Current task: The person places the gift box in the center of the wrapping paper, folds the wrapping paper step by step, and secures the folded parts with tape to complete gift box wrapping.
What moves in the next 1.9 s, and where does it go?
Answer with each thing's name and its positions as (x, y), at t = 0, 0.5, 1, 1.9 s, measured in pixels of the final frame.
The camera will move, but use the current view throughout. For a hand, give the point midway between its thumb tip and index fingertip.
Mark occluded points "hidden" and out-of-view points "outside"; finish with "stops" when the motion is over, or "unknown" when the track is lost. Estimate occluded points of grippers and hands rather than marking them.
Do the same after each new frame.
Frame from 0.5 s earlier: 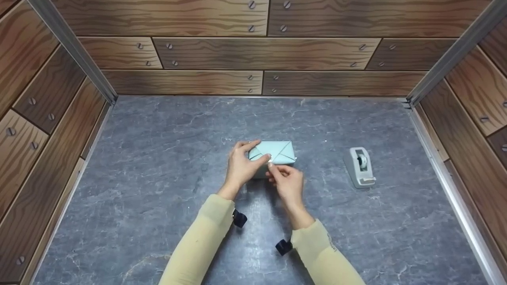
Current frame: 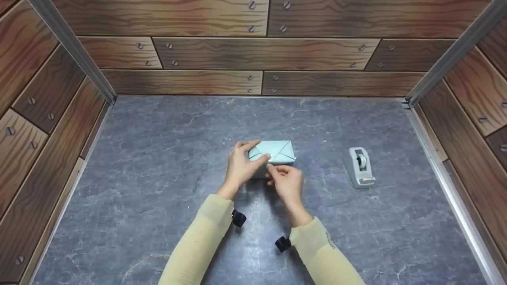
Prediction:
left hand: (271, 151) (271, 150) (261, 157) unknown
right hand: (275, 170) (280, 176) (301, 167) unknown

